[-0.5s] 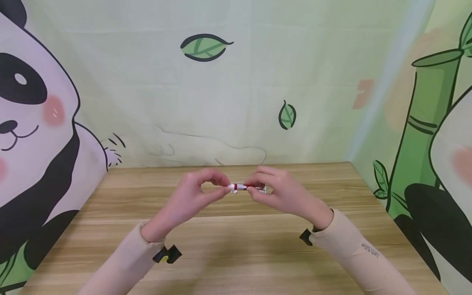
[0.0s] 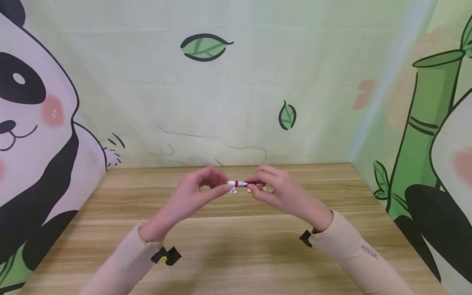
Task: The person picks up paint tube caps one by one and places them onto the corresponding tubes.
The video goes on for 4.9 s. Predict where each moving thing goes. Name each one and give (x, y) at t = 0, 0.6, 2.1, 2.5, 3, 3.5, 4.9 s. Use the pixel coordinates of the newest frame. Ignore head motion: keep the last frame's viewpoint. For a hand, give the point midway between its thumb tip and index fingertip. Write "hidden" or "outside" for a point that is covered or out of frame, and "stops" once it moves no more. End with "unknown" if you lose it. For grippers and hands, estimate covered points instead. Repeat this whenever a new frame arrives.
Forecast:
red paint tube: (246, 184) (244, 187) (245, 188) (241, 184) (240, 185) (242, 186) (237, 181)
small white tube cap: (232, 184) (231, 186) (231, 187) (225, 183) (227, 184) (228, 185) (223, 179)

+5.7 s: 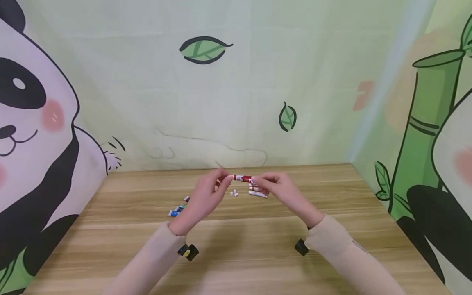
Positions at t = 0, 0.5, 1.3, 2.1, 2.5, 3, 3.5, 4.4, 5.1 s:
red paint tube: (245, 179) (251, 185) (259, 195) (259, 200) stops
small white tube cap: (232, 177) (240, 183) (249, 193) (250, 199) stops
left hand: (230, 176) (238, 181) (244, 191) (245, 196) (245, 196) (245, 195) (245, 195) (237, 189) (196, 183)
right hand: (249, 180) (255, 185) (262, 196) (263, 200) (263, 199) (262, 200) (263, 199) (265, 193) (256, 186)

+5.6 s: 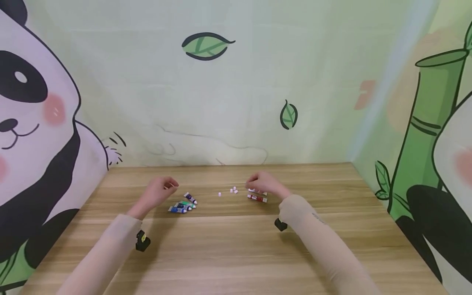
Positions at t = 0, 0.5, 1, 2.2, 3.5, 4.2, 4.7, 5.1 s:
purple paint tube: (190, 198) (190, 198) (191, 198) (193, 201) (187, 180) (195, 165) (206, 173) (218, 180)
small white tube cap: (220, 194) (220, 194) (220, 194) hidden (223, 174) (241, 158) (255, 168) (249, 178)
left hand: (180, 183) (190, 189) (195, 191) (195, 199) (190, 179) (198, 166) (207, 175) (219, 181)
right hand: (243, 183) (233, 184) (226, 186) (217, 194) (221, 173) (238, 157) (251, 168) (245, 177)

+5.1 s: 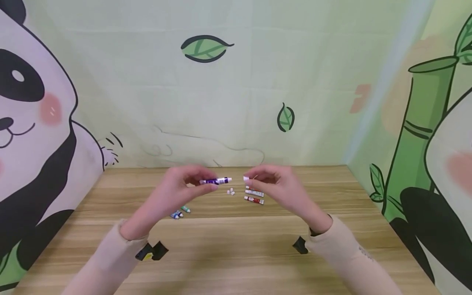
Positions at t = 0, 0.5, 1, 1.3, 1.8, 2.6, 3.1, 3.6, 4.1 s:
purple paint tube: (216, 181) (220, 188) (225, 191) (227, 190) (229, 191) (233, 191) (228, 190) stops
small white tube cap: (246, 179) (239, 187) (242, 190) (244, 189) (246, 189) (248, 189) (244, 189) stops
left hand: (216, 182) (221, 188) (225, 191) (228, 190) (229, 190) (233, 191) stops
right hand: (242, 178) (236, 186) (238, 189) (241, 187) (243, 188) (244, 187) (241, 188) (244, 188) (240, 191)

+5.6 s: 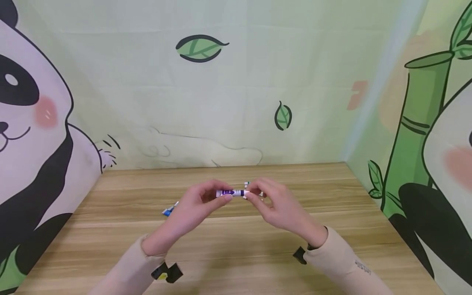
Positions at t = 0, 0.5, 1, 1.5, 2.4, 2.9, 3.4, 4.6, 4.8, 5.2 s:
purple paint tube: (231, 193) (230, 192) (232, 191) (237, 193) (246, 198) (248, 201) (251, 202) stops
small white tube cap: (247, 193) (245, 192) (245, 192) (250, 194) (257, 199) (259, 202) (260, 203) stops
left hand: (231, 191) (229, 187) (227, 187) (228, 189) (234, 195) (238, 197) stops
right hand: (242, 192) (240, 192) (242, 191) (246, 192) (254, 197) (255, 200) stops

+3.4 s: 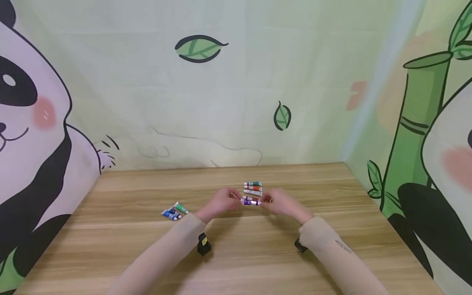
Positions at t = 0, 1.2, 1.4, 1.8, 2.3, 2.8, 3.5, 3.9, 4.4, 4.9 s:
left hand: (239, 199) (241, 200) (240, 200) (240, 200) (222, 194) (193, 187) (170, 199) (169, 208) (172, 214) (174, 214)

